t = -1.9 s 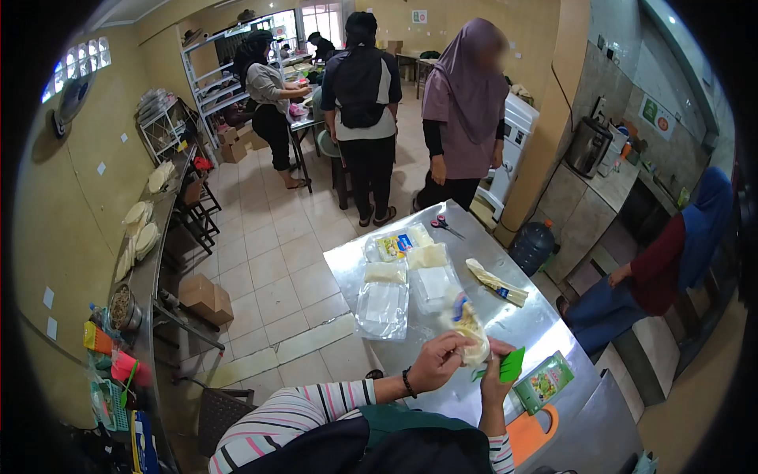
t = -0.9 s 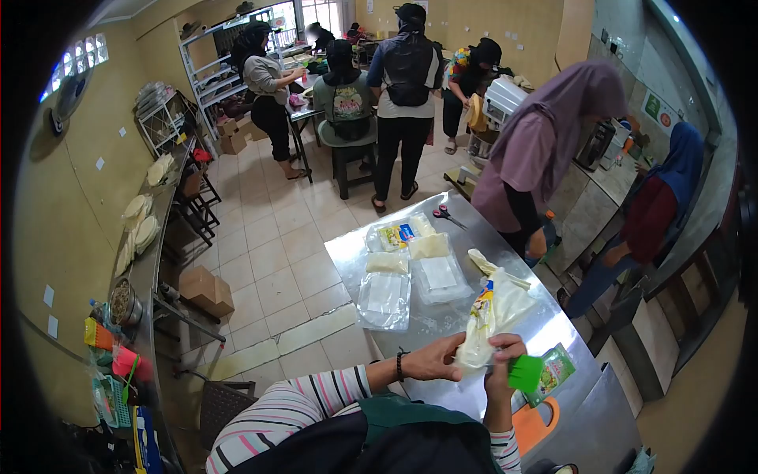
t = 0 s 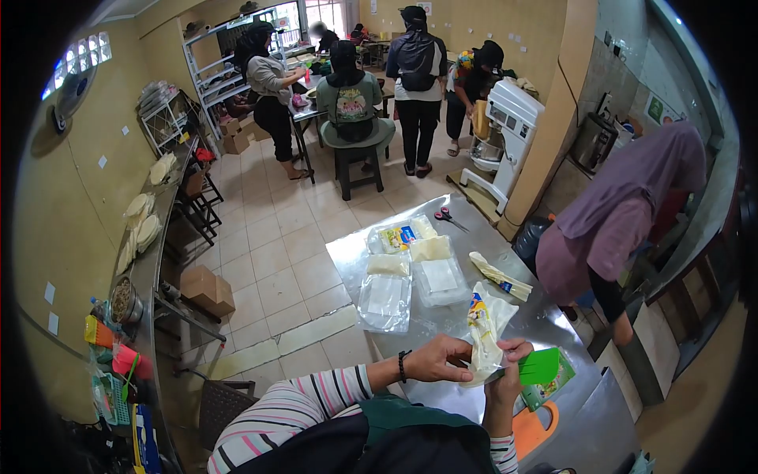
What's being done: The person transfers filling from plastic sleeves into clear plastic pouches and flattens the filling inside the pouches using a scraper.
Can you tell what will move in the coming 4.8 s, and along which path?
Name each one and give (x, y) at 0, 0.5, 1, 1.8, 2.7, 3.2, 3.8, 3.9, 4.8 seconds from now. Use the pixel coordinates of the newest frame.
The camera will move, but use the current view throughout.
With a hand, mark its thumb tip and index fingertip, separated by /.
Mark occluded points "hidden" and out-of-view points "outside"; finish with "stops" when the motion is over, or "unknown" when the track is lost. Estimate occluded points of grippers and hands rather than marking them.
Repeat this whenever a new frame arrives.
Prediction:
green plastic spatula: (526, 372) (513, 377) (502, 398) (454, 386) (455, 365) (445, 382) (441, 369) (447, 360) (449, 351)
Primayo mayonnaise pouch: (486, 331) (480, 331) (493, 316) (455, 354) (460, 350) (461, 348) (460, 349) (460, 348) (473, 335)
left hand: (469, 379)/(472, 364) (457, 370)/(471, 343) (441, 341)/(470, 324) (429, 403)/(440, 377) (413, 401)/(430, 384) (417, 396)/(429, 381) (415, 393)/(428, 381) (414, 393)/(427, 381) (423, 386)/(429, 375)
right hand: (505, 353)/(512, 357) (495, 357)/(501, 359) (499, 366)/(498, 372) (446, 379)/(446, 374) (453, 366)/(458, 363) (438, 380)/(442, 381) (434, 374)/(437, 372) (445, 362)/(446, 360) (447, 351)/(449, 352)

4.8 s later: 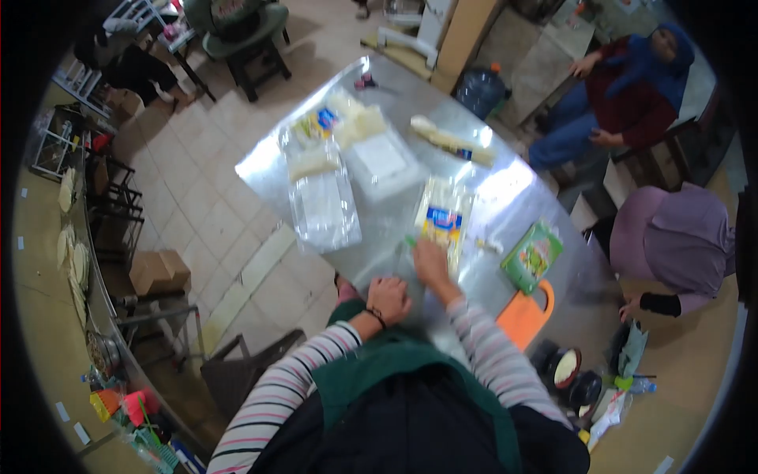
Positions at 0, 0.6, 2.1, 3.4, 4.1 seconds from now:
green plastic spatula: (418, 246) (433, 230) (468, 273) (450, 250) (426, 268)
Primayo mayonnaise pouch: (442, 223) (443, 219) (433, 235) (424, 247) (427, 247)
left hand: (402, 301)/(404, 285) (427, 269)/(418, 242) (422, 285)/(416, 256) unknown
right hand: (415, 248)/(418, 248) (430, 225)/(429, 223) (449, 264)/(449, 263) (432, 236)/(431, 234) (411, 262)/(409, 258)

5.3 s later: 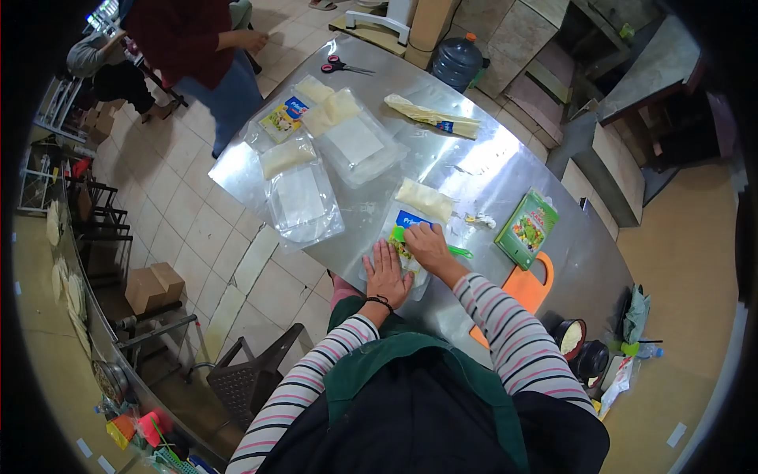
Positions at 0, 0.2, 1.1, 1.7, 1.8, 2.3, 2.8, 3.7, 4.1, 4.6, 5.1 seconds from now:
green plastic spatula: (426, 242) (445, 231) (434, 244) (402, 168) (398, 146) (383, 128) (422, 108) (474, 261) (494, 311) (503, 300) (543, 284)
Primayo mayonnaise pouch: (413, 230) (414, 230) (413, 238) (372, 176) (359, 157) (354, 138) (353, 140) stops
Primayo mayonnaise pouch: (432, 118) (432, 118) (432, 118) (432, 118) (432, 118) (432, 118) (428, 117) (437, 236) (459, 276) (456, 273) (488, 263)
left hand: (410, 273)/(389, 246) (410, 274)/(389, 246) (395, 214)/(392, 204) (352, 175)/(356, 152) (335, 151)/(333, 128) (332, 136)/(327, 114) (328, 132)/(302, 100) (431, 242)/(452, 220) (464, 297)/(482, 276) (475, 291)/(470, 268) (499, 299)/(509, 254)
right hand: (411, 243)/(410, 239) (428, 234)/(428, 231) (431, 244)/(436, 244) (399, 167)/(396, 158) (385, 141)/(381, 134) (366, 122)/(371, 121) (414, 107)/(418, 101) (455, 266)/(442, 230) (487, 303)/(482, 266) (495, 305)/(488, 286) (518, 286)/(519, 265)

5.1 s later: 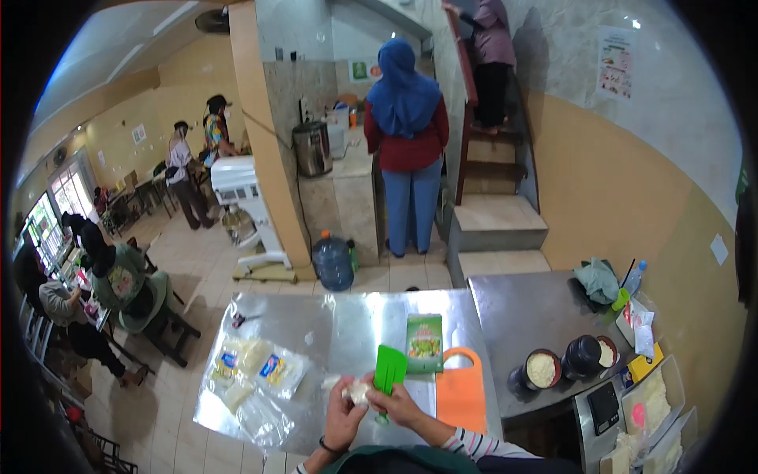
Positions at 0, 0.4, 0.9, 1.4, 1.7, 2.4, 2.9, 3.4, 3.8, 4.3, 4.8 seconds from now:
green plastic spatula: (388, 378) (392, 353) (379, 376) (374, 389) (385, 390) (367, 407) (383, 399) (367, 414) (390, 403) (392, 377) (375, 375)
Primayo mayonnaise pouch: (356, 391) (358, 372) (356, 359) (354, 400) (359, 402) (359, 409) (354, 425) (372, 382) (348, 368) (327, 360) (330, 374)
left hand: (367, 405)/(354, 378) (357, 392)/(347, 354) (346, 389)/(359, 360) (342, 389)/(350, 388) (354, 398)/(358, 391) (342, 424)/(350, 412) (347, 434)/(342, 412) (342, 427)/(343, 413) (352, 421)/(343, 397) (348, 409)/(336, 377) (341, 396)/(334, 379)
right hand: (366, 391)/(361, 380) (371, 369)/(358, 356) (370, 393)/(354, 375) (370, 407)/(363, 397) (371, 408)/(374, 403) (369, 415)/(371, 413) (370, 422)/(372, 425) (362, 424)/(363, 423) (367, 407)/(371, 411) (363, 394)/(354, 384) (352, 390)/(348, 380)

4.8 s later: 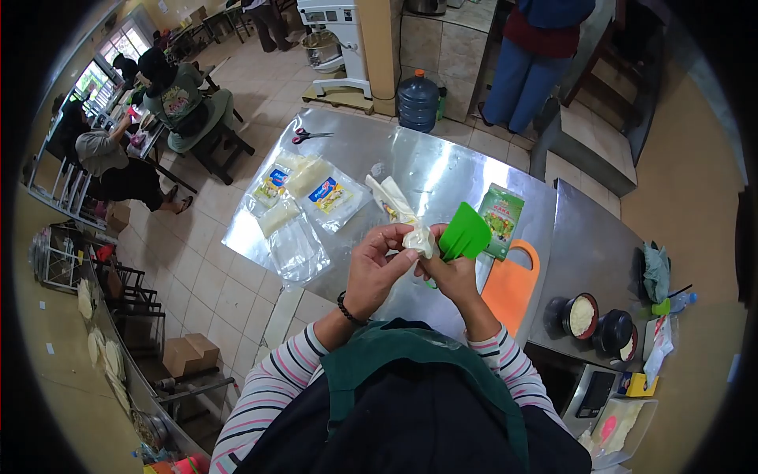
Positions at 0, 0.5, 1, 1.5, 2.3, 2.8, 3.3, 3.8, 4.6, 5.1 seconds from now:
green plastic spatula: (457, 241) (448, 237) (438, 251) (450, 266) (434, 295) (442, 276) (474, 275) (453, 277) (466, 256) (449, 279)
Primayo mayonnaise pouch: (403, 219) (413, 225) (393, 238) (407, 223) (387, 224) (399, 211) (421, 185) (411, 250) (408, 263) (398, 278)
left hand: (412, 254)/(410, 229) (408, 241)/(403, 212) (381, 267)/(393, 235) (374, 271)/(385, 243) (372, 279)/(385, 246) (376, 267)/(382, 256) (394, 275)/(396, 238) (398, 298)/(397, 263) (396, 283)/(395, 270) (388, 287)/(380, 276)
right hand: (424, 249)/(423, 235) (414, 251)/(411, 244) (406, 269)/(411, 267) (417, 265)/(427, 268) (409, 277)/(421, 271) (420, 266)/(417, 263) (443, 249)/(439, 253) (420, 287)/(419, 287) (432, 274)/(434, 271) (417, 287)/(420, 290)

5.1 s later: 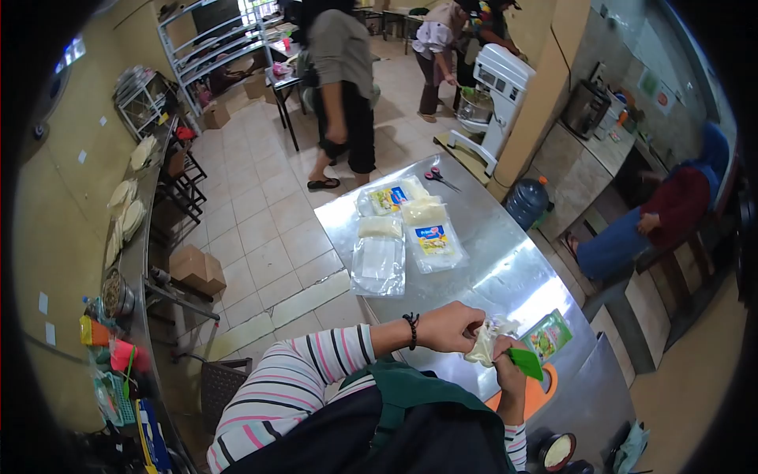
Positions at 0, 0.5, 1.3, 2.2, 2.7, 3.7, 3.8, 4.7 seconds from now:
green plastic spatula: (521, 360) (535, 372) (558, 340) (529, 339) (572, 322) (545, 309) (543, 308) (568, 280)
Primayo mayonnaise pouch: (487, 340) (522, 281) (514, 262) (490, 261) (480, 236) (495, 237) (499, 237) (527, 250)
left hand: (478, 342)/(473, 331) (473, 319)/(479, 311) (493, 302)/(495, 292) (479, 286)/(491, 280) (469, 257)/(476, 255) (477, 255)/(486, 241) (471, 244)/(485, 236) (499, 284)/(501, 271)
right hand: (495, 354)/(495, 358) (539, 341)/(537, 342) (535, 336)/(538, 326) (522, 305)/(515, 310) (560, 299)/(552, 295) (527, 290)/(521, 293) (528, 287)/(521, 291) (555, 263)/(547, 268)

